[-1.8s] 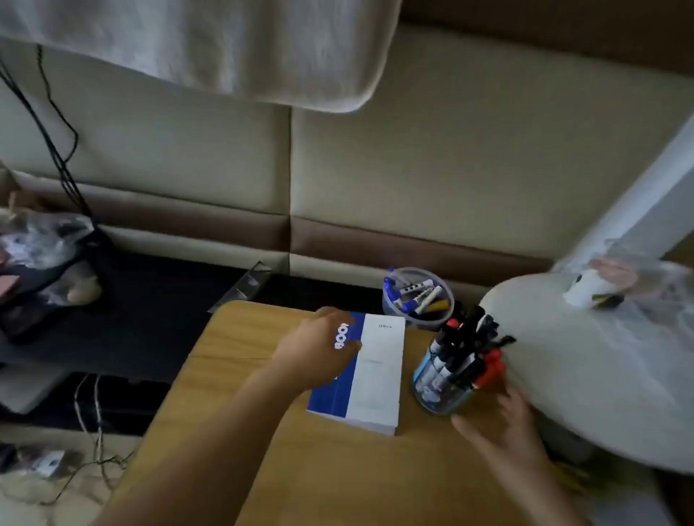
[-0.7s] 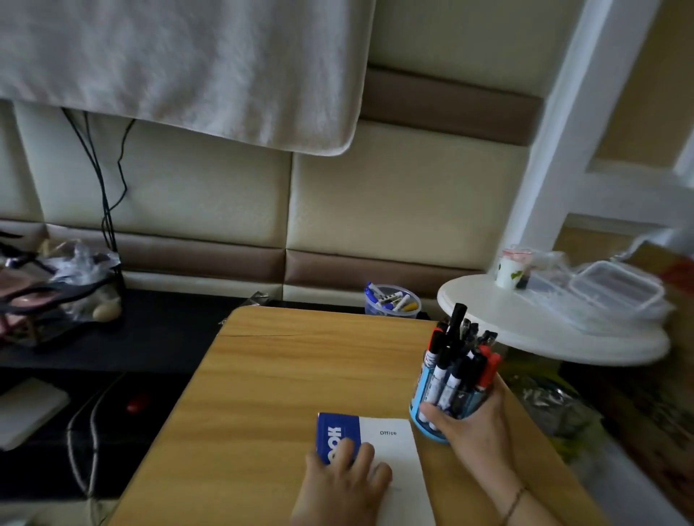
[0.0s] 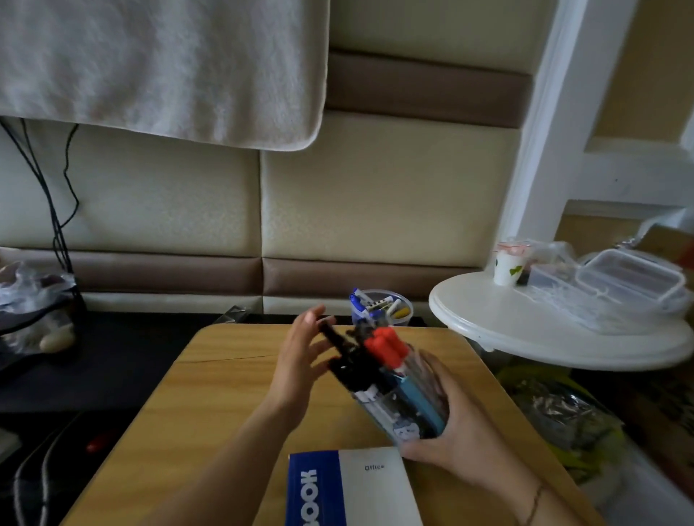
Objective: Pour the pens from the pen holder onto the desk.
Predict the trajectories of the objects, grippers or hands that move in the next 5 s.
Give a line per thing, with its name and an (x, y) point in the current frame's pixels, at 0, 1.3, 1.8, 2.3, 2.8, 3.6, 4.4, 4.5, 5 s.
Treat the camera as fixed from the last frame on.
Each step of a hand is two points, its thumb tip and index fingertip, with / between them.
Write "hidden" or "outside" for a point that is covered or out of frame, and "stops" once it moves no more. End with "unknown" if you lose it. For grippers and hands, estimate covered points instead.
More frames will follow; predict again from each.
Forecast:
blue pen holder: (406, 401) (378, 341) (405, 336) (415, 332) (408, 310) (451, 337) (454, 327) (434, 331) (433, 333)
bunch of markers and pens: (369, 358) (314, 391) (341, 396) (347, 403) (360, 400) (323, 411) stops
red whiteboard marker: hidden hidden (373, 412) (367, 424) (400, 436) stops
left hand: (318, 317)/(332, 308) (338, 416)/(339, 347) (345, 426)/(348, 348) (372, 424)/(368, 359) (390, 418)/(377, 348) (366, 351)/(350, 343) (439, 382)/(406, 281) (437, 369)/(392, 276) (461, 347)/(407, 262)
right hand: (393, 453)/(421, 345) (386, 322)/(399, 286) (416, 312)/(425, 286) (425, 313)/(433, 289) (412, 290)/(421, 261) (465, 306)/(455, 308) (492, 314)/(453, 316) (474, 321)/(431, 326) (409, 357)/(463, 285)

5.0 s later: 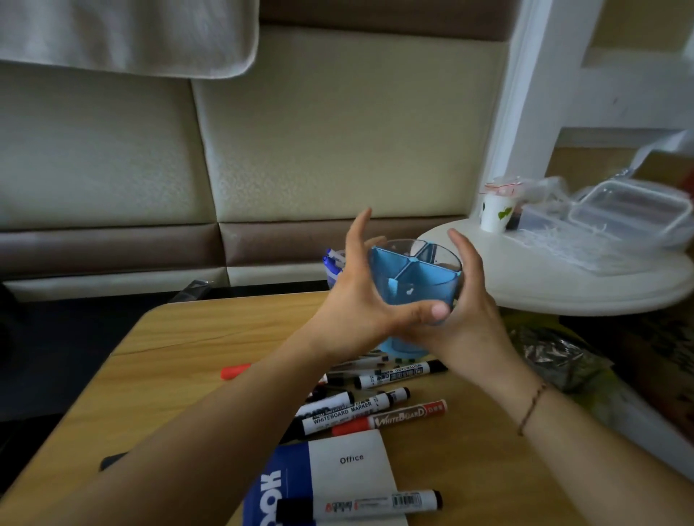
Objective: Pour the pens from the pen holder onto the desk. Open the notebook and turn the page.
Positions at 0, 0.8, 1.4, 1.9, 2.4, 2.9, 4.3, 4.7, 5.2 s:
blue and white notebook: (322, 484) (322, 484) outside outside outside outside outside outside outside
black-capped whiteboard marker: (360, 505) (360, 505) (382, 457) (341, 452) (364, 413) (420, 364) (448, 380) outside outside
thin white pen with orange band: (316, 348) (316, 348) (316, 348) (316, 348) (316, 348) (319, 321) (171, 396) stops
left hand: (449, 309)/(376, 205) outside/(374, 445) outside/(302, 416) outside/(299, 486) (212, 496)/(210, 386) (306, 340)/(301, 307) outside/(304, 473) outside/(306, 484) (59, 448)/(151, 472)
right hand: (386, 326)/(449, 230) (397, 309)/(439, 273) (408, 458)/(403, 448) (360, 445)/(362, 430) (392, 416)/(389, 409) (444, 392)/(443, 391) (491, 374)/(473, 375) (405, 516)/(407, 522) outside

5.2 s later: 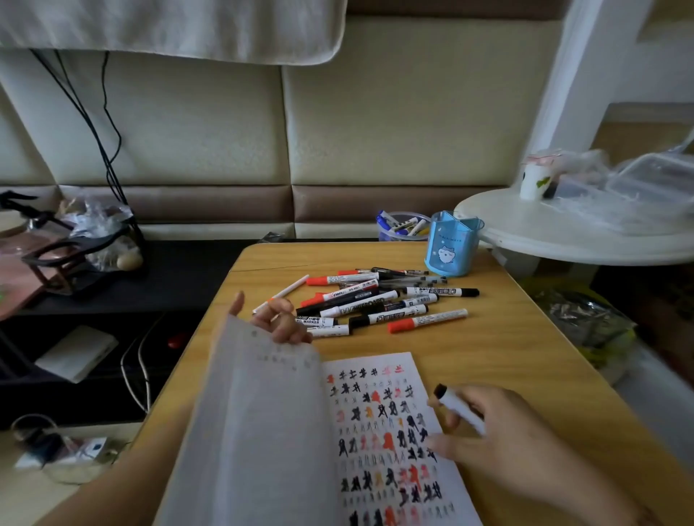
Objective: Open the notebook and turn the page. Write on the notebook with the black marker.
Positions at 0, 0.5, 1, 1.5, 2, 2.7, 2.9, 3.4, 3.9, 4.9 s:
blue and white notebook: (336, 445) (318, 451) (322, 456) (330, 429) (322, 424) (298, 426) (305, 424) (322, 427) (351, 398) (351, 398)
black-capped whiteboard marker: (468, 415) (478, 420) (451, 416) (443, 407) (438, 399) (346, 399) (281, 493) (400, 382) (416, 391) (408, 337)
left hand: (260, 282)/(297, 308) (268, 414)/(293, 366) (304, 469)/(329, 367) (311, 434)/(326, 362) (268, 446)/(239, 335) (266, 412)/(253, 331) (229, 343)/(232, 316) (338, 376)/(334, 349) (343, 391)/(333, 332) (377, 342)/(378, 338)
right hand: (419, 434)/(431, 415) (418, 442)/(423, 439) (408, 439)/(419, 421) (404, 412)/(416, 398) (393, 438)/(396, 352) (314, 422)/(322, 321) (256, 493)/(193, 463) (370, 368)/(345, 339) (367, 374)/(361, 342) (384, 334)/(390, 342)

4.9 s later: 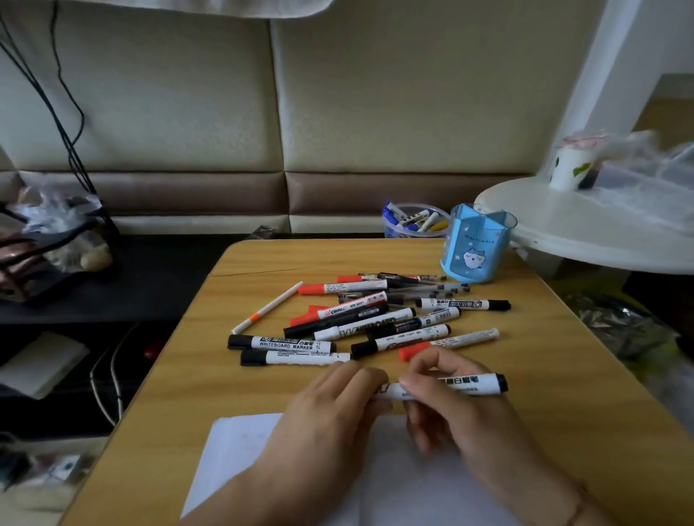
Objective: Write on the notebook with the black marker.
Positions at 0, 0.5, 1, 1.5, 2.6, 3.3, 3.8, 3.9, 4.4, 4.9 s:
black-capped whiteboard marker: (434, 387) (431, 408) (474, 355) (432, 360) (402, 396) (382, 384) (365, 389) (362, 388) (333, 403) (364, 411)
left hand: (389, 392)/(389, 382) (397, 427)/(389, 422) (395, 515)/(370, 392) (385, 468)/(347, 396) (388, 465)/(365, 390) (339, 384)/(360, 344) (340, 396)/(371, 332) (343, 397)/(370, 330) (330, 408)/(372, 326) (339, 410)/(382, 334)
right hand: (401, 387)/(408, 393) (402, 400)/(424, 410) (450, 341)/(436, 343) (408, 357)/(430, 377) (386, 390)/(415, 411) (422, 374)/(405, 366) (412, 370)/(404, 376) (415, 365)/(408, 370) (399, 387)/(386, 369) (392, 398)/(385, 386)

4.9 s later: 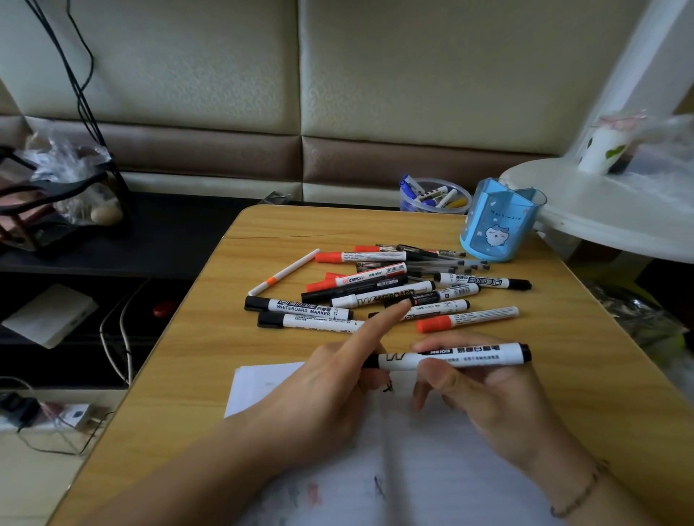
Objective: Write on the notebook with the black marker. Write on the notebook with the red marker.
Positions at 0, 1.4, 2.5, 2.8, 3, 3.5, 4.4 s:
black-capped whiteboard marker: (448, 357) (564, 328) (570, 337) stops
red whiteboard marker: (467, 319) (467, 319) (438, 326) (424, 333) (446, 363) (455, 378) (471, 362)
left hand: (358, 374)/(411, 301) (400, 422)/(408, 329) (406, 365)/(383, 294) (392, 347)/(378, 338) (403, 367)/(392, 366) (424, 399)/(417, 366) (381, 367)/(386, 328)
right hand: (424, 363)/(412, 352) (539, 335)/(566, 321) (465, 328)/(459, 313) (444, 329)/(439, 328) (406, 366)/(410, 363) (420, 375)/(429, 380) (415, 355)/(443, 379)

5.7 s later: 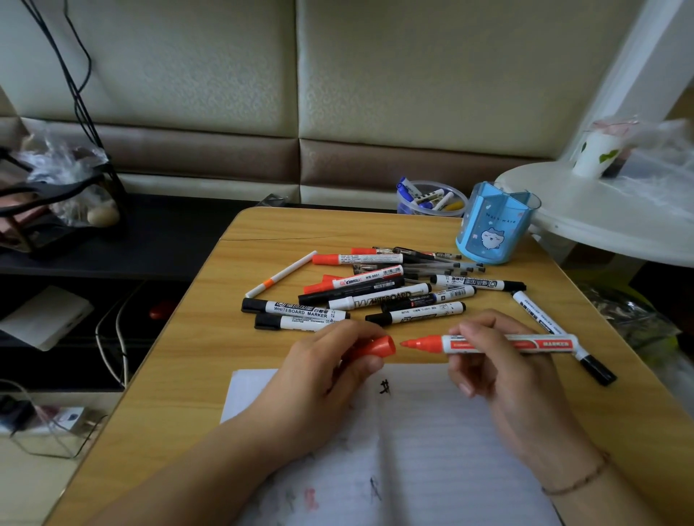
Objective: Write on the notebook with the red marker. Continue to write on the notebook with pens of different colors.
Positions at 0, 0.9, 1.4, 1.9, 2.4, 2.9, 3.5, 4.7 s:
red whiteboard marker: (490, 344) (452, 357) (427, 344) outside outside hidden hidden hidden
black-capped whiteboard marker: (478, 283) (478, 283) (478, 283) (478, 283) (478, 283) (478, 283) (474, 283) (516, 359)
left hand: (382, 352)/(391, 334) (383, 361)/(401, 353) (388, 378)/(401, 355) outside outside (653, 417)/(641, 400) (441, 361)/(445, 359) (460, 356)/(459, 347)
right hand: (462, 334)/(448, 350) (415, 354)/(402, 350) (466, 311)/(469, 318) outside outside outside (491, 291)/(488, 273) (473, 342)/(482, 363)

